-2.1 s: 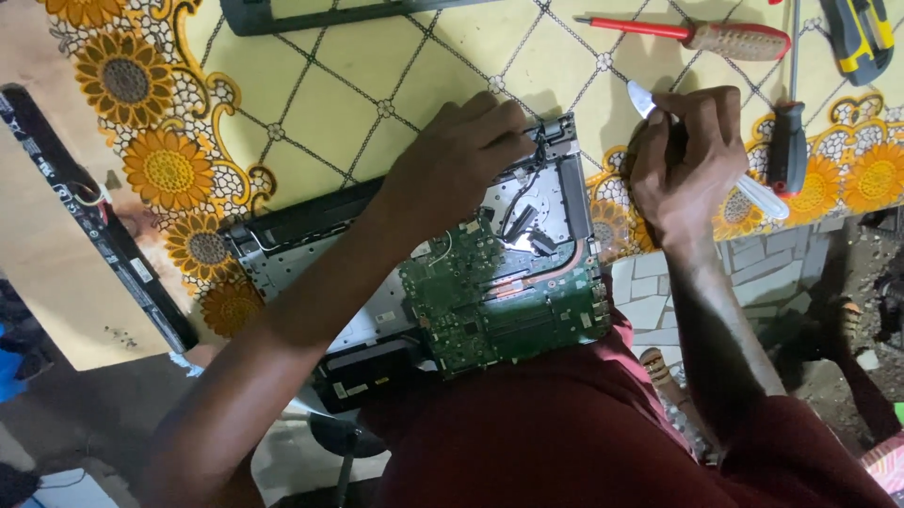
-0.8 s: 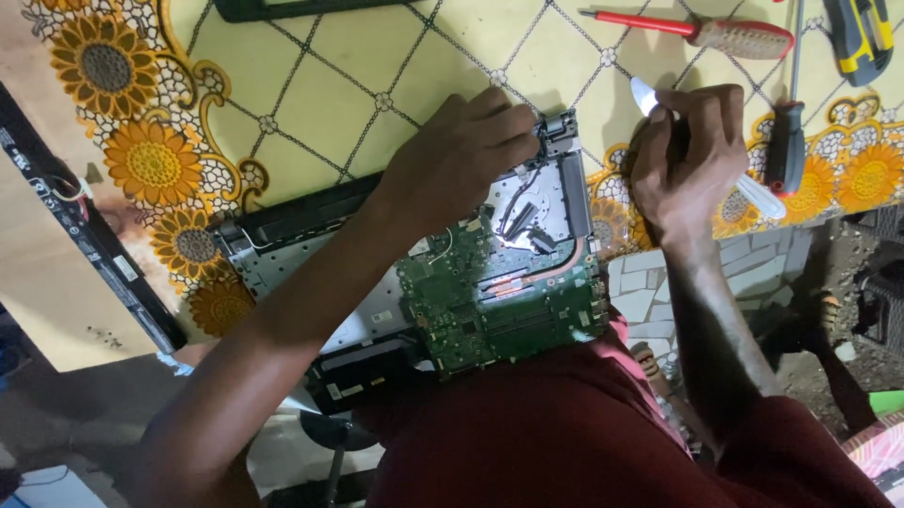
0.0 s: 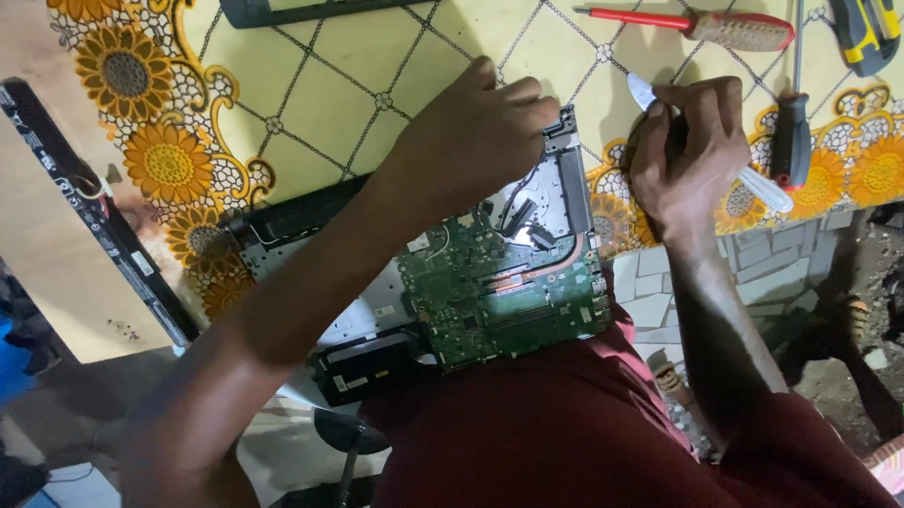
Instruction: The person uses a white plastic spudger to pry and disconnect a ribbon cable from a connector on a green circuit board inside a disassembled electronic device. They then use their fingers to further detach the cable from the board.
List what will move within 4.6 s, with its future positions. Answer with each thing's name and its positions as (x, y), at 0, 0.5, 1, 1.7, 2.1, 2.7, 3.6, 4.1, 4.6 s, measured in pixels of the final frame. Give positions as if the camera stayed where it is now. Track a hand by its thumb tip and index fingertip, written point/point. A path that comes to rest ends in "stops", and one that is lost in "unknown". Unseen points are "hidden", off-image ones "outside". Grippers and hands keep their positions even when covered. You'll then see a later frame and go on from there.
left hand: (498, 126)/(489, 159) (520, 121)/(521, 126) (492, 128)/(500, 136) (510, 121)/(511, 141) (508, 133)/(507, 138) (519, 133)/(518, 146) (511, 138)/(516, 151) (511, 136)/(523, 140) (457, 152)/(452, 141)

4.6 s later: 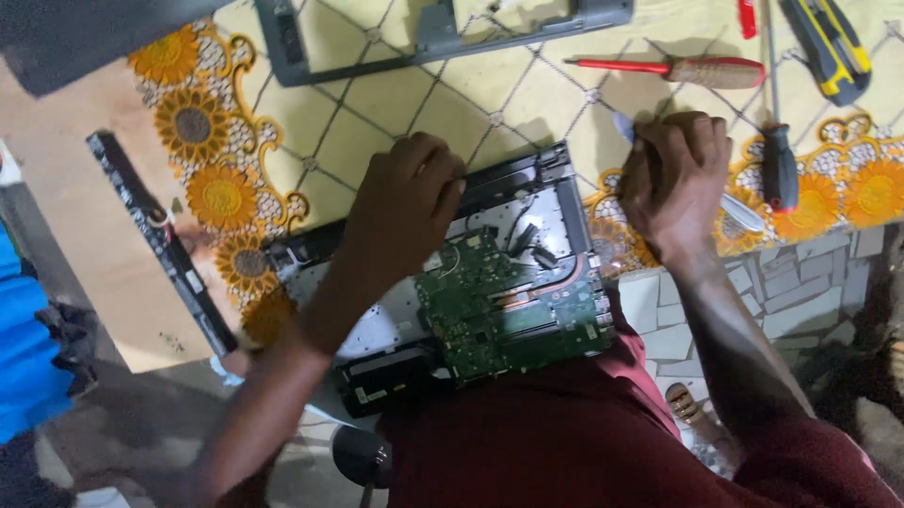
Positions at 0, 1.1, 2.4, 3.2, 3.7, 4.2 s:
opened laptop with green circuit board: (442, 278) (426, 293) (431, 287) (434, 279) stops
left hand: (465, 180)/(461, 171) (397, 197)/(408, 197) (502, 173)/(504, 177) (502, 175)/(517, 172) (504, 174)/(520, 172) (509, 169)/(522, 166)
right hand: (638, 145)/(640, 137) (526, 186)/(534, 193) (561, 162)/(557, 138) (560, 163)/(558, 165) (561, 161)/(556, 146) (563, 162)/(556, 140)

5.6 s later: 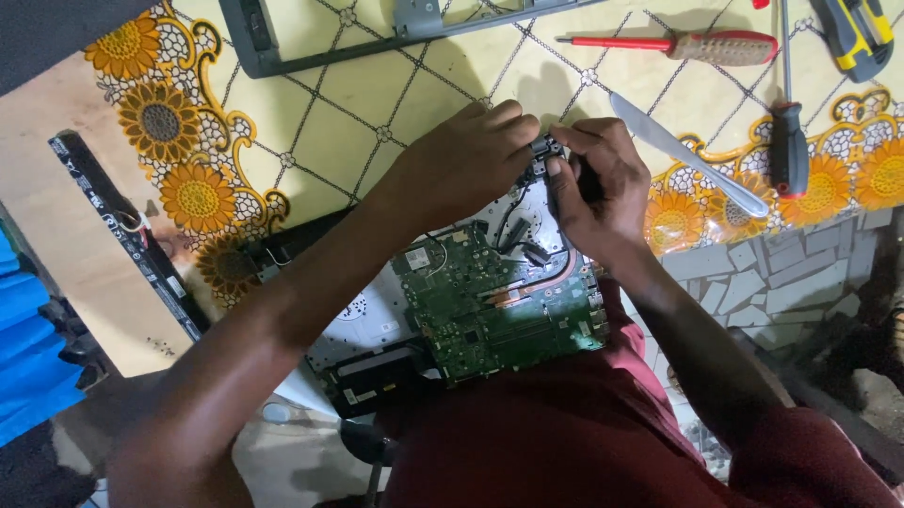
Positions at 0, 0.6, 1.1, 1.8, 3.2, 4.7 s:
left hand: (502, 159)/(520, 157) (481, 173)/(503, 161) (514, 165)/(513, 165) (502, 161)/(525, 155) (509, 167)/(511, 165) (496, 177)/(503, 179)

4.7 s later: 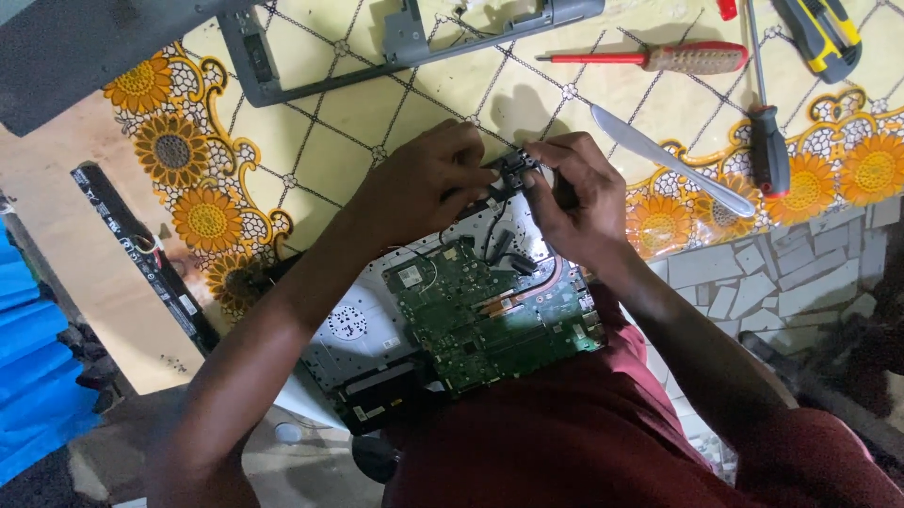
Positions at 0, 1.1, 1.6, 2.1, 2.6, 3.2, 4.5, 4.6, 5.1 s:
left hand: (485, 187)/(491, 189) (491, 177)/(493, 168) (490, 181)/(485, 189) (488, 176)/(496, 167) (486, 188)/(492, 188) (494, 182)/(496, 184) (459, 191)/(466, 200) (453, 198)/(471, 200) (467, 193)/(480, 194)

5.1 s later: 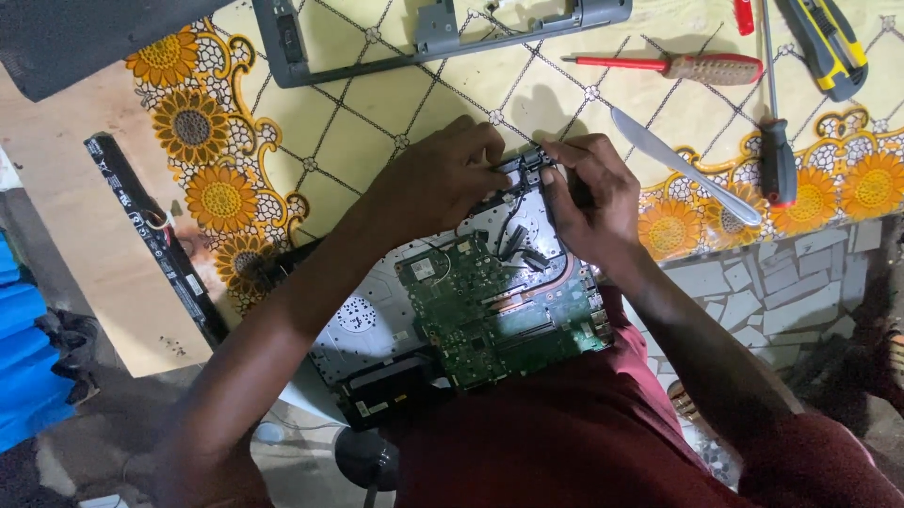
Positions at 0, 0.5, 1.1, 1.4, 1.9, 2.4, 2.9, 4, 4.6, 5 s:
opened laptop with green circuit board: (439, 286) (441, 283) (442, 282) (442, 281) (437, 274) (436, 256) (439, 262) (436, 266) (431, 276) (434, 281)
left hand: (490, 183)/(503, 186) (500, 180)/(502, 183) (497, 179)/(497, 189) (489, 182)/(496, 185) (481, 195)/(507, 187) (472, 186)/(491, 190) (477, 186)/(491, 198) (461, 190)/(469, 206) (430, 205)/(457, 194) (445, 195)/(455, 199)
right hand: (542, 171)/(540, 150) (542, 168)/(541, 148) (540, 167)/(541, 149) (541, 166)/(539, 143) (538, 158)/(534, 130) (547, 160)/(544, 132) (549, 153)/(544, 129) (543, 153)/(535, 131) (545, 163)/(542, 145) (548, 163)/(541, 146)

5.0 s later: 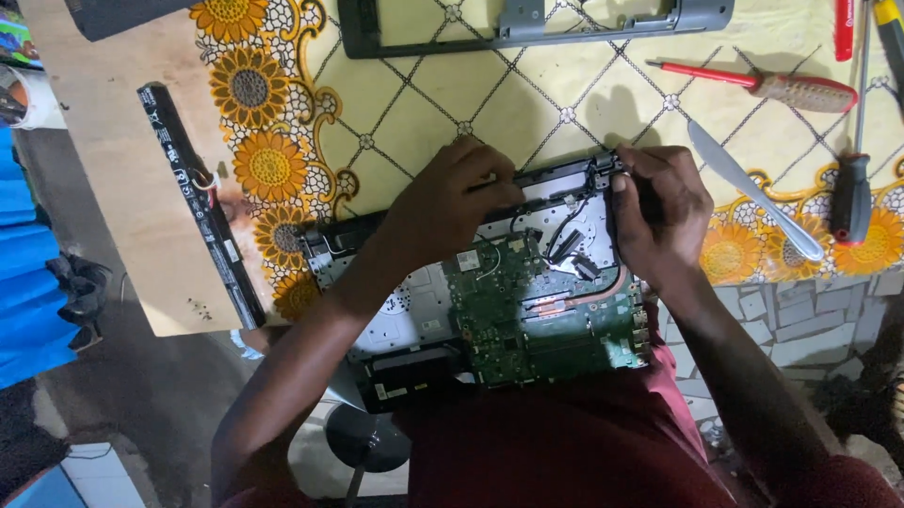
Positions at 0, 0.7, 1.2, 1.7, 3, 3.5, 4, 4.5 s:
opened laptop with green circuit board: (482, 279) (480, 277) (479, 279) (478, 281) (477, 291) (444, 301) (444, 305) (480, 293)
left hand: (505, 192)/(515, 197) (521, 196)/(520, 201) (516, 196)/(515, 202) (494, 193)/(510, 203) (528, 343)/(497, 317) (311, 317)/(332, 308) (313, 345)/(304, 341) (348, 347)/(338, 335)
right hand: (623, 172)/(616, 153) (622, 174)/(617, 153) (621, 174)/(615, 153) (620, 174)/(612, 150) (622, 179)/(615, 150) (489, 225)/(487, 195) (528, 180)/(529, 170) (575, 160)/(577, 160)

